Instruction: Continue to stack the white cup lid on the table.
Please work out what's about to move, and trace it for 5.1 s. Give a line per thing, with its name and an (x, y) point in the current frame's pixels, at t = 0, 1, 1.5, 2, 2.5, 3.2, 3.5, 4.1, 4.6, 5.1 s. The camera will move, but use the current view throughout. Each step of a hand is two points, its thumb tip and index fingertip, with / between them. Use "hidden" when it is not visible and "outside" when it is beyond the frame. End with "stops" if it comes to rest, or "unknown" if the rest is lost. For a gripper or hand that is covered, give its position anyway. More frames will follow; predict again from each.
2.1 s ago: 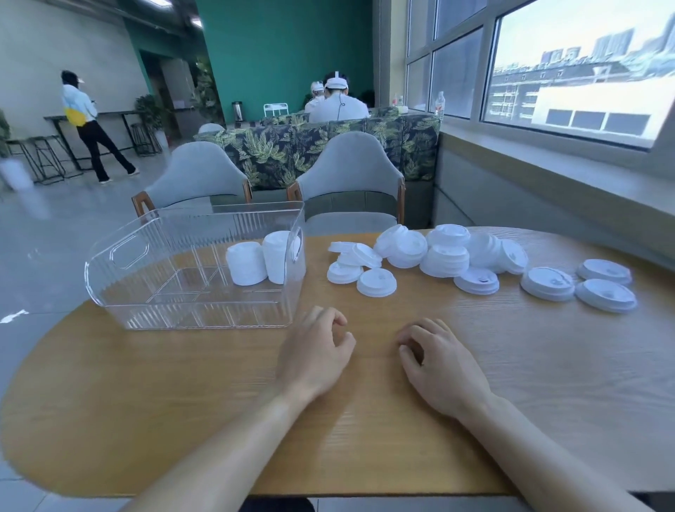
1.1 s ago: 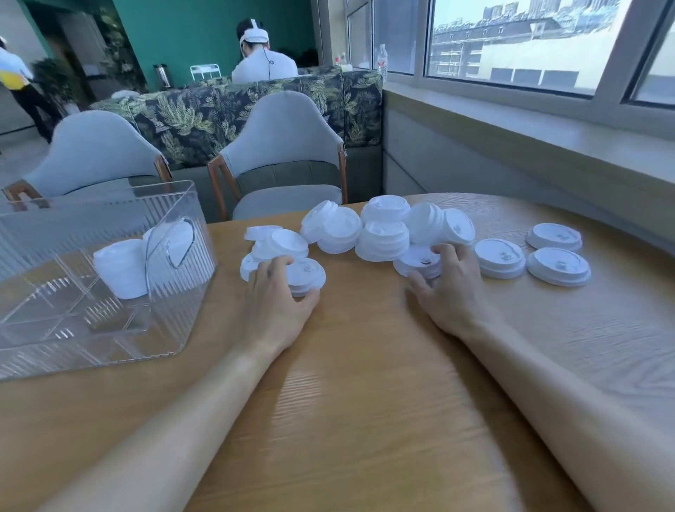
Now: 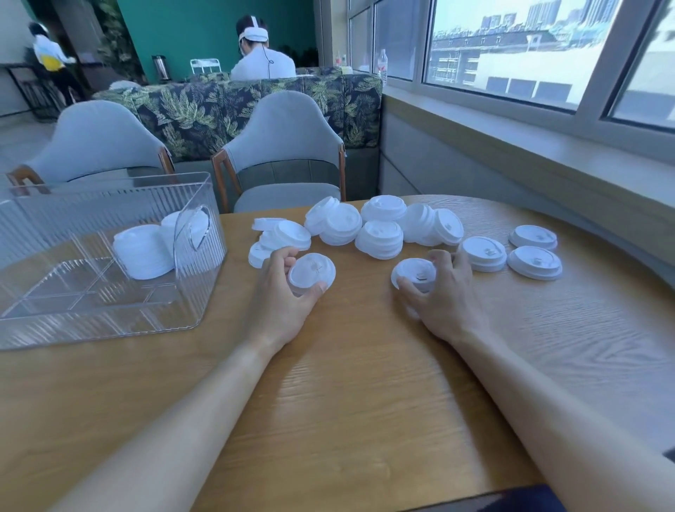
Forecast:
white cup lid: (312, 272) (323, 310) (319, 307) (317, 305) (317, 304) (341, 306) (354, 318) (360, 325) stops
white cup lid: (413, 274) (379, 328) (378, 330) (371, 332) (370, 332) (368, 336) (373, 344) (361, 339) stops
left hand: (324, 283)/(298, 250) (335, 323)/(312, 271) (335, 317)/(305, 277) (335, 315)/(302, 278) (331, 313)/(302, 273) (351, 331)/(320, 278) (362, 347)/(338, 298) (369, 357)/(347, 305) (370, 356)/(347, 302) (370, 361)/(352, 299)
right hand: (401, 276)/(428, 256) (362, 339)/(387, 294) (370, 343)/(385, 295) (363, 350)/(380, 297) (367, 352)/(380, 297) (358, 356)/(377, 299) (366, 350)/(378, 294) (388, 324)/(377, 309) (383, 322)/(376, 308) (381, 322)/(375, 308)

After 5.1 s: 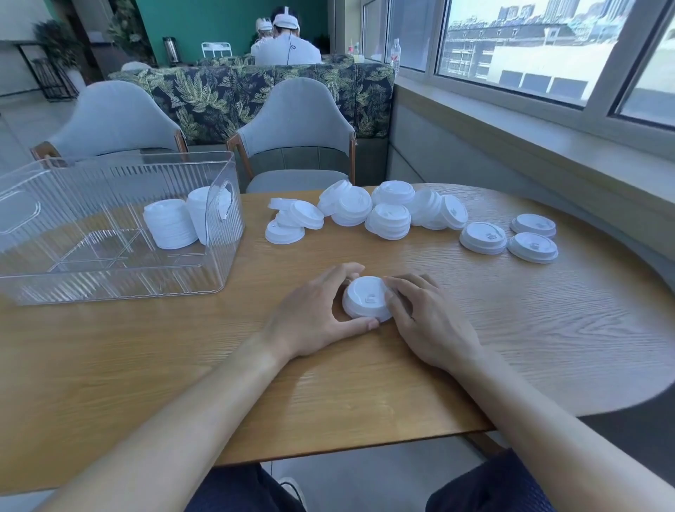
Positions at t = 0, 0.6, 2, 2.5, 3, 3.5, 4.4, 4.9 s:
white cup lid: (367, 296) (396, 287) (471, 270) (451, 277) (371, 284) (316, 283) (316, 277) (346, 282)
white cup lid: (368, 305) (396, 297) (471, 279) (452, 287) (372, 294) (317, 293) (317, 285) (347, 292)
white cup lid: (533, 248) (533, 248) (542, 241) (532, 262) (446, 287) (364, 302) (369, 306) (369, 309)
left hand: (378, 324)/(363, 270) (406, 312)/(383, 259) (479, 293)/(464, 256) (461, 302)/(442, 264) (378, 309)/(362, 269) (320, 303)/(305, 265) (327, 298)/(303, 256) (355, 306)/(331, 258)
right hand: (389, 291)/(383, 280) (438, 287)/(438, 272) (525, 241)/(554, 229) (514, 264)/(543, 246) (431, 290)/(452, 257) (352, 307)/(370, 265) (365, 323)/(377, 266) (372, 310)/(377, 262)

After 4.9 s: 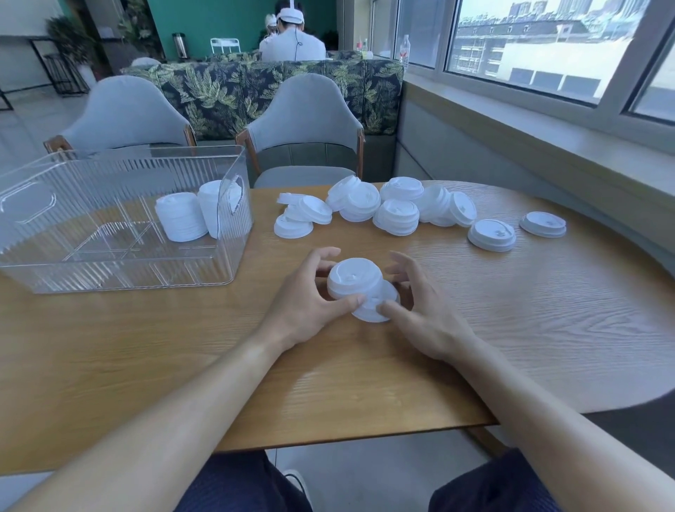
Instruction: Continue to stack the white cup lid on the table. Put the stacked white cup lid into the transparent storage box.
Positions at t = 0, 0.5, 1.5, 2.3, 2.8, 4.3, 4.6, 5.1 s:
white cup lid: (354, 277) (374, 289) (371, 293) (312, 277) (172, 217) (174, 198) stops
white cup lid: (355, 286) (375, 298) (371, 302) (313, 285) (181, 223) hidden hidden hidden
white cup lid: (378, 303) (376, 304) (371, 308) (314, 292) (185, 227) hidden hidden hidden
left hand: (364, 300)/(340, 252) (389, 318)/(367, 273) (387, 319)/(365, 272) (323, 302)/(303, 261) (183, 238)/(171, 201) (177, 211)/(172, 198) (177, 212)/(164, 187) (166, 206)/(163, 215)
right hand: (381, 304)/(386, 257) (401, 285)/(382, 276) (399, 290)/(384, 270) (379, 304)/(373, 295) (320, 296)/(315, 286) (280, 273)/(274, 265) (280, 273)/(275, 264) (284, 284)/(282, 280)

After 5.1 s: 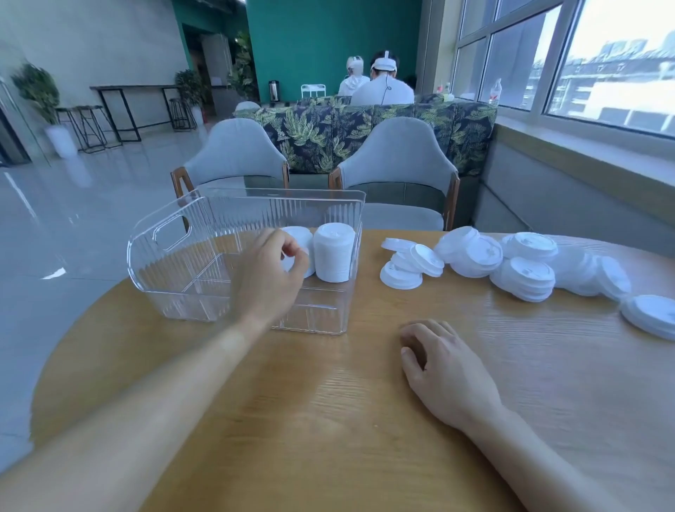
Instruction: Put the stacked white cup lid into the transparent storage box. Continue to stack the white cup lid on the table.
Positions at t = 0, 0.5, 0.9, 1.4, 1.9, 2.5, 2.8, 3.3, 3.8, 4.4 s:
white cup lid: (652, 315) (652, 315) (652, 315) (652, 315) (652, 315) (665, 316) (640, 319) (535, 339) (467, 337) (454, 320)
white cup lid: outside outside outside outside outside outside outside (655, 370) (536, 363) (537, 366)
left hand: (297, 251)/(294, 259) (409, 343)/(393, 372) (538, 373)/(530, 375) (652, 350)/(629, 318) outside/(655, 300) outside/(661, 305) outside/(635, 314) (571, 362)/(531, 330) (488, 363)/(463, 327) (477, 343)/(450, 314)
right hand: (406, 346)/(401, 340) (480, 386)/(471, 374) (580, 395)/(570, 386) outside outside outside outside (645, 377)/outside (527, 370)/(547, 344) (549, 385)/(551, 338)

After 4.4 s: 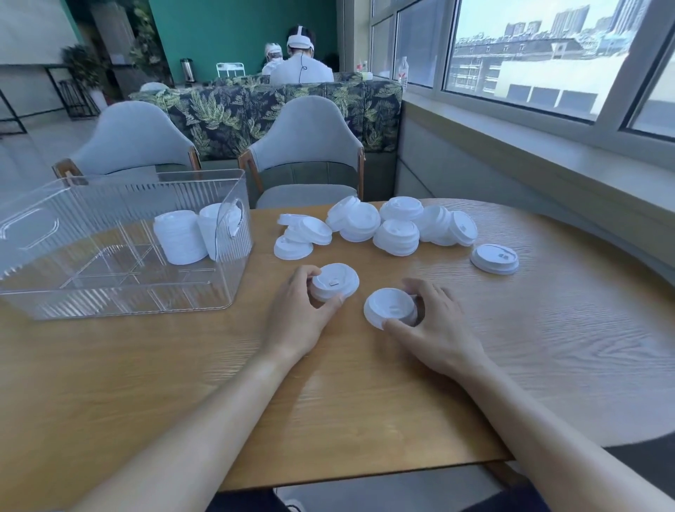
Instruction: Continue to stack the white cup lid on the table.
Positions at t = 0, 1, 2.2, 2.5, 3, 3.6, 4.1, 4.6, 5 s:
white cup lid: (334, 281) (382, 301) (393, 295) (412, 286) (418, 276) (409, 272) (373, 278) (379, 281) (388, 288)
white cup lid: (390, 307) (383, 313) (395, 305) (416, 294) (421, 283) (412, 280) (376, 289) (380, 292) (390, 299)
white cup lid: (495, 259) (495, 259) (495, 259) (495, 259) (494, 258) (475, 278) (408, 310) (405, 314) (406, 319)
left hand: (343, 296)/(322, 275) (392, 322)/(374, 288) (411, 316)/(383, 276) (428, 305)/(406, 266) (432, 294)/(411, 260) (424, 290)/(402, 255) (388, 294)/(360, 266) (391, 298)/(360, 264) (401, 308)/(369, 259)
right hand: (388, 319)/(401, 282) (408, 296)/(399, 289) (456, 289)/(462, 271) (501, 283)/(516, 262) (477, 265)/(510, 238) (455, 286)/(490, 259) (380, 323)/(422, 297) (396, 335)/(414, 287) (403, 330)/(415, 282)

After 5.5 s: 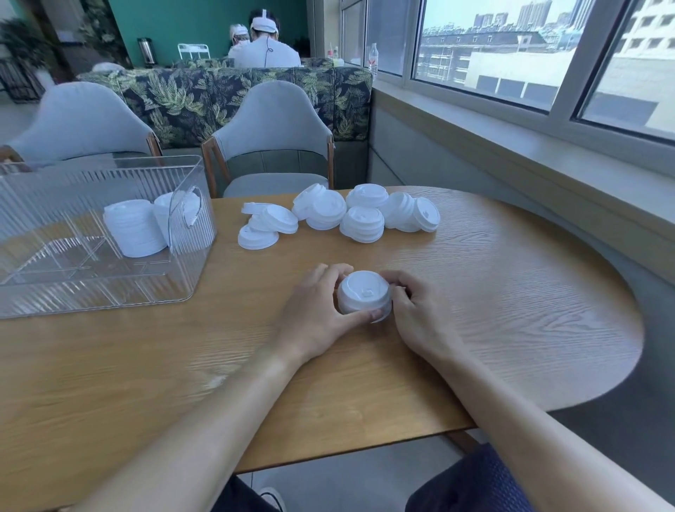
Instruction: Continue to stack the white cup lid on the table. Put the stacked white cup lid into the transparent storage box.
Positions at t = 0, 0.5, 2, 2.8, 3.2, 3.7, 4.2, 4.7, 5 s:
white cup lid: (363, 289) (363, 293) (95, 270) (99, 199) (105, 200) (113, 201) stops
white cup lid: (364, 299) (363, 301) (120, 276) (114, 207) (118, 208) (125, 208) (130, 212) hidden hidden
white cup lid: (366, 307) (363, 308) (119, 285) (117, 214) (120, 214) (126, 214) (131, 217) hidden hidden
left hand: (380, 313)/(353, 271) (382, 315)/(358, 278) (132, 298)/(100, 253) (112, 220)/(107, 197) (116, 219)/(109, 200) (128, 213)/(122, 189) (133, 219)/(116, 193) (130, 210)/(103, 177) (78, 190)/(89, 197)
right hand: (395, 288)/(373, 277) (389, 292)/(375, 280) (232, 315)/(231, 305) (215, 277)/(202, 276) (210, 277)/(204, 270) (206, 278)/(202, 271) (204, 278)/(205, 270) (204, 279)/(203, 275) (212, 286)/(213, 281)

